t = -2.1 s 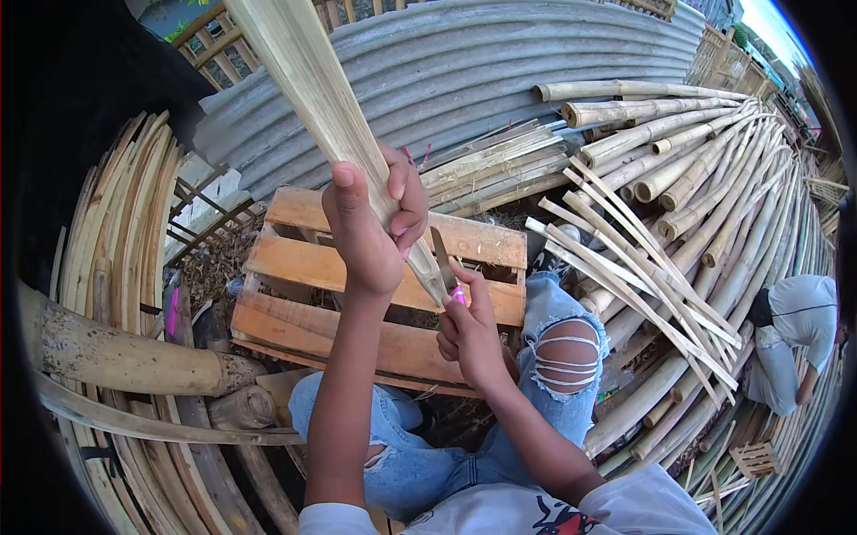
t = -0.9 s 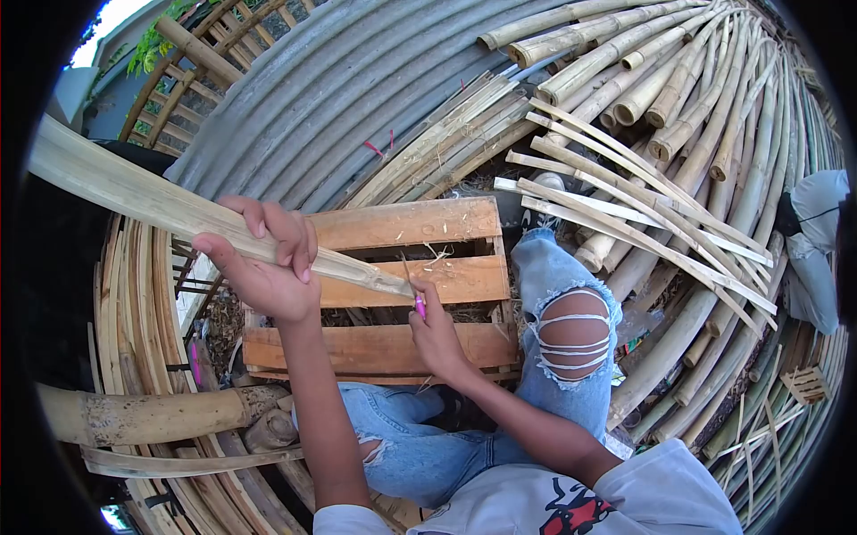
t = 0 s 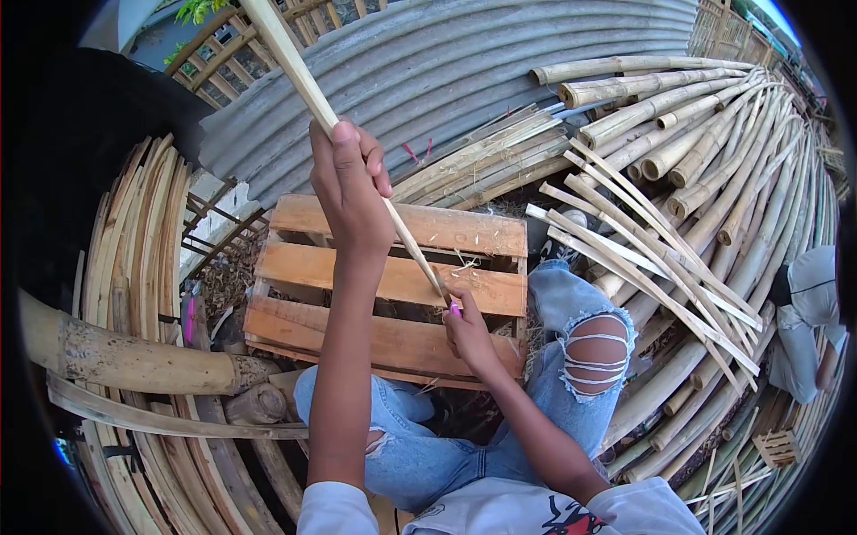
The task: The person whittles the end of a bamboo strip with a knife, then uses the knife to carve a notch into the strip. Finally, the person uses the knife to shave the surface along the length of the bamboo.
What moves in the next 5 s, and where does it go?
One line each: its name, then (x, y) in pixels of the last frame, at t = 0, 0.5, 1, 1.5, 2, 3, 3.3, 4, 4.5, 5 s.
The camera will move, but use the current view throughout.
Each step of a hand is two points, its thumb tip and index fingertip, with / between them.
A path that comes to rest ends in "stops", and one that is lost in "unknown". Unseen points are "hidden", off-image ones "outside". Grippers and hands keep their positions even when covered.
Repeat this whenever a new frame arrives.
long split bamboo strip: (321, 110) (316, 136) (350, 131) (387, 133) (385, 134) (371, 134) (375, 132) (336, 148) (305, 145) (288, 151)
knife with pink handle: (450, 302) (436, 263) (433, 249) (448, 268) (446, 264) (452, 280) (453, 282) (445, 278) (459, 296) (460, 314)
left hand: (332, 119)/(360, 142) (348, 131)/(334, 134) (374, 126)/(357, 123) (410, 130)/(389, 125) (408, 131)/(388, 131) (402, 134)/(386, 128) (408, 133)/(391, 121) (373, 133)/(357, 153) (338, 126)/(324, 144) (316, 134)/(314, 147)
right hand: (446, 315)/(446, 292) (435, 269)/(426, 244) (433, 259)/(428, 237) (446, 271)/(443, 249) (444, 272)/(442, 245) (447, 281)/(445, 259) (449, 283)/(447, 258) (449, 299)/(448, 279) (461, 304)/(457, 283) (461, 321)/(461, 301)

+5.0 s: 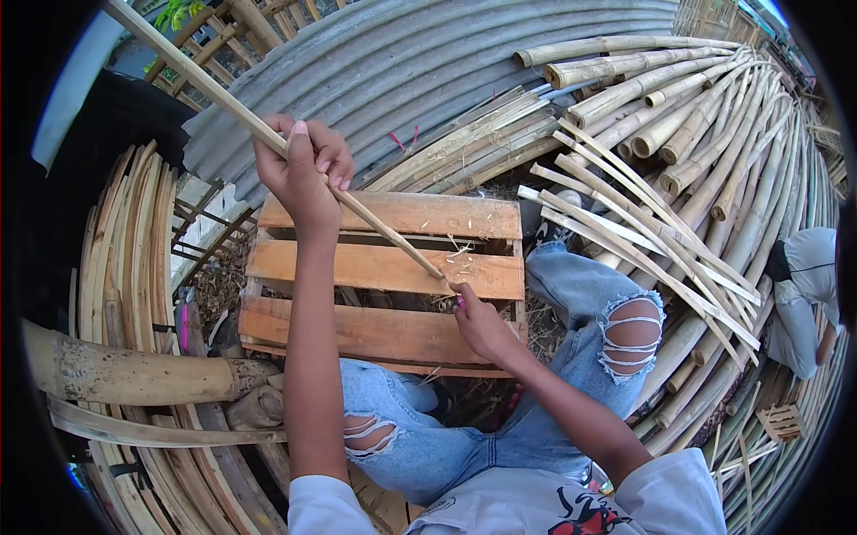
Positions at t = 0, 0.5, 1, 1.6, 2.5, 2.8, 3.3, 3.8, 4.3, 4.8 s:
long split bamboo strip: (272, 139) (249, 139) (254, 136) (297, 128) (307, 120) (303, 123) (301, 115) (358, 124) (377, 118) (334, 114)
knife with pink handle: (458, 300) (447, 259) (407, 255) (425, 252) (445, 298) (443, 297) (440, 270) (439, 265) (442, 288) (439, 264)
left hand: (301, 119)/(299, 133) (245, 143)/(290, 145) (254, 147)/(299, 150) (298, 135)/(342, 145) (313, 119)/(348, 138) (307, 123)/(345, 139) (312, 120)/(347, 137) (370, 127)/(387, 134) (400, 109)/(401, 129) (348, 117)/(378, 133)
right hand: (460, 307)/(458, 286) (452, 269)/(450, 246) (418, 275)/(414, 242) (426, 274)/(425, 242) (447, 312)/(447, 287) (452, 317)/(454, 296) (440, 279)/(436, 258) (428, 274)/(426, 246) (437, 286)/(439, 262) (431, 272)/(431, 247)

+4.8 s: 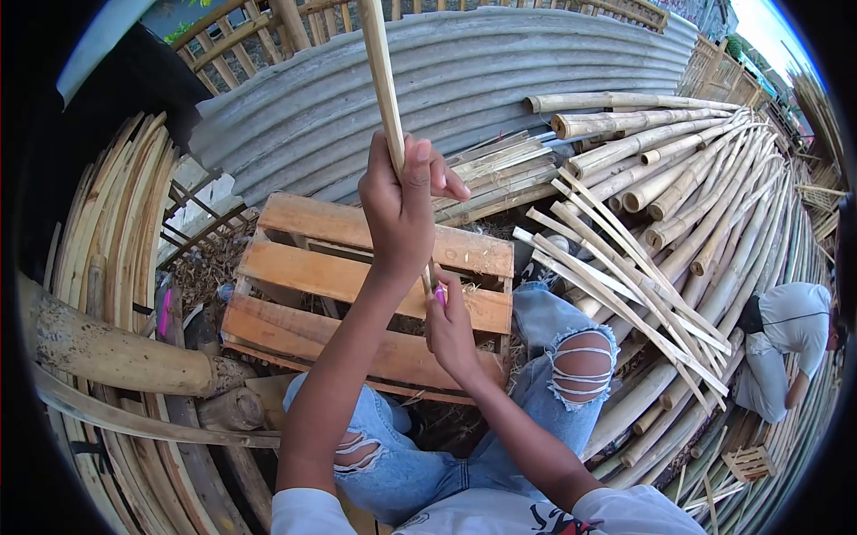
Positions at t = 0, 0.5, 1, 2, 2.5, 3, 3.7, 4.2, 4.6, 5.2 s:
long split bamboo strip: (394, 134) (369, 137) (359, 141) (342, 134) (330, 147) (337, 145) (361, 157) (343, 150) (354, 161) (395, 167)
knife with pink handle: (441, 292) (435, 304) (428, 290) (443, 343) (439, 330) (446, 334) (438, 258) (424, 273) (424, 270) (438, 287)
left hand: (411, 141)/(427, 161) (389, 145)/(413, 175) (379, 141)/(398, 168) (358, 130)/(382, 161) (344, 142)/(379, 177) (352, 143)/(382, 170) (381, 167)/(396, 164) (368, 157)/(382, 159) (383, 163)/(385, 163) (422, 159)/(418, 166)
right hand: (432, 298)/(434, 274) (434, 314)/(435, 292) (426, 308)/(431, 275) (442, 353)/(441, 330) (442, 344)/(442, 320) (449, 345)/(450, 321) (447, 271)/(444, 242) (429, 319)/(435, 266) (422, 295)/(437, 245) (431, 296)/(447, 249)

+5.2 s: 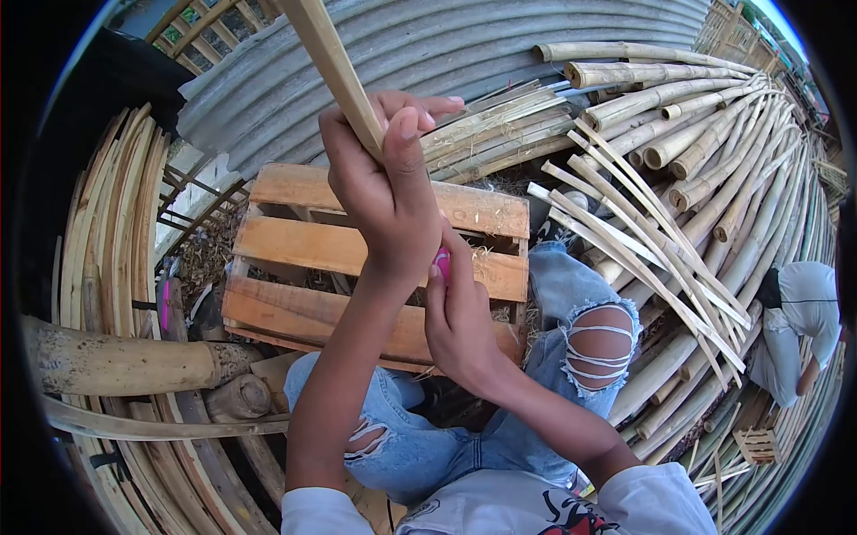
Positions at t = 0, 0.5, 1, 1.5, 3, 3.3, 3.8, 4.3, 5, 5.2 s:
long split bamboo strip: (364, 123) (328, 112) (341, 127) (296, 117) (332, 122) (330, 127) (337, 127) (369, 135) (335, 109) (307, 118)
knife with pink handle: (441, 261) (439, 258) (442, 264) (432, 261) (427, 241) (429, 244) (442, 262) (448, 278) (456, 288) (456, 269)
left hand: (398, 108)/(397, 119) (363, 102)/(372, 104) (377, 120)/(386, 123) (319, 108)/(343, 114) (359, 116)/(384, 121) (352, 123)/(382, 127) (374, 121)/(383, 126) (408, 136)/(407, 139) (365, 111)/(396, 132) (339, 124)/(373, 140)
right hand: (432, 272)/(450, 216) (433, 283)/(451, 227) (437, 287)/(450, 243) (432, 281)/(443, 233) (435, 270)/(434, 207) (436, 277)/(439, 217) (442, 284)/(450, 241) (444, 285)/(448, 256) (462, 300)/(473, 276) (448, 287)/(452, 294)

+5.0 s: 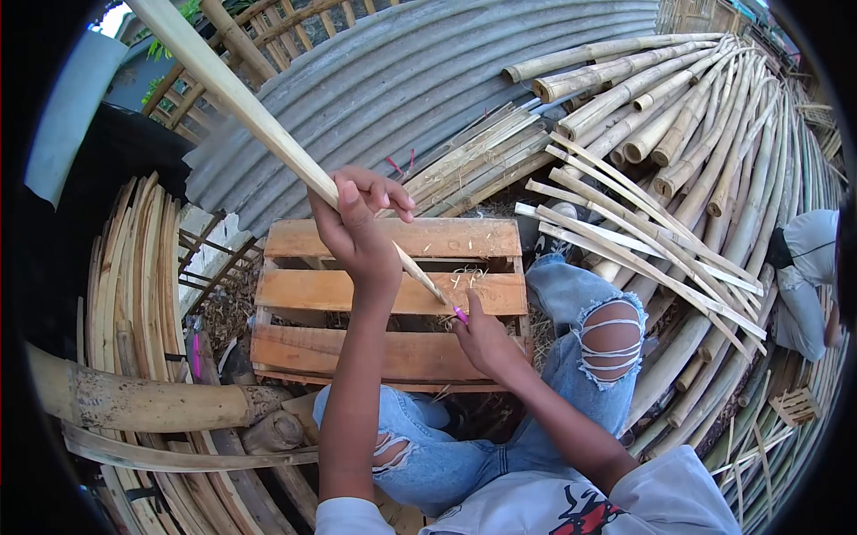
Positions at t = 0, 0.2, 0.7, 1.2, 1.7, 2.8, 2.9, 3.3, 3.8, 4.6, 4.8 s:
long split bamboo strip: (319, 182) (300, 190) (280, 206) (288, 210) (272, 204) (268, 199) (269, 206) (288, 208) (279, 214) (263, 214) (280, 215)
knife with pink handle: (457, 310) (451, 293) (442, 303) (431, 303) (445, 315) (433, 295) (409, 281) (412, 291) (420, 295) (428, 298) (400, 284)
left hand: (338, 182)/(368, 190) (324, 193)/(353, 198) (301, 214)/(349, 215) (302, 217)/(334, 216) (277, 203)/(308, 206) (300, 201)/(328, 197) (294, 206)/(325, 193) (317, 211)/(337, 216) (299, 214)/(326, 219) (279, 217)/(311, 219) (300, 217)/(337, 209)
right hand: (463, 320)/(471, 297) (445, 310)/(451, 315) (433, 310)/(438, 334) (424, 314)/(435, 335) (443, 320)/(454, 342) (429, 291)/(431, 319) (419, 295)/(418, 331) (425, 306)/(418, 323) (426, 300)/(428, 336) (426, 296)/(433, 330) (401, 289)/(412, 324)

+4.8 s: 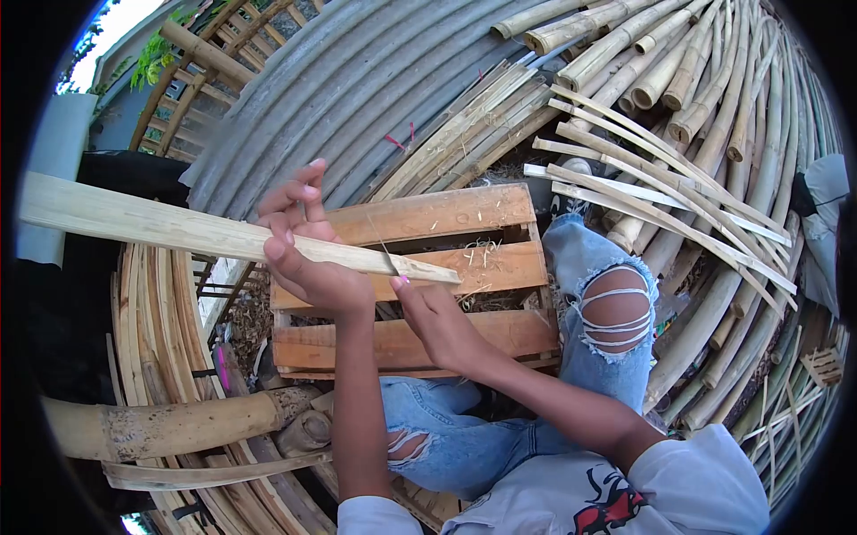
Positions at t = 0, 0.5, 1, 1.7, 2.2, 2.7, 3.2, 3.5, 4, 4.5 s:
long split bamboo strip: (241, 241) (245, 241) (254, 234) (254, 205) (222, 231) (208, 297) (350, 145) (401, 136) (400, 156) (389, 151)
knife with pink handle: (398, 277) (423, 281) (456, 289) (466, 304) (507, 271) (519, 271) (428, 187) (453, 197) (470, 230) (476, 258)
left hand: (258, 240)/(303, 218) (261, 238)/(304, 200) (270, 233)/(309, 215) (260, 204)/(306, 197) (250, 244)/(297, 240) (281, 322)/(315, 307) (440, 271)/(449, 266) (456, 281)/(457, 279) (485, 303)/(463, 272) (359, 319)/(302, 216)
right hand: (397, 284)/(417, 317) (424, 287)/(446, 324) (451, 285)/(461, 322) (466, 302)/(480, 333) (507, 255)/(521, 298) (516, 246)/(529, 291) (397, 253)/(423, 236) (422, 248)/(456, 237) (448, 284)/(476, 266) (457, 303)/(480, 289)

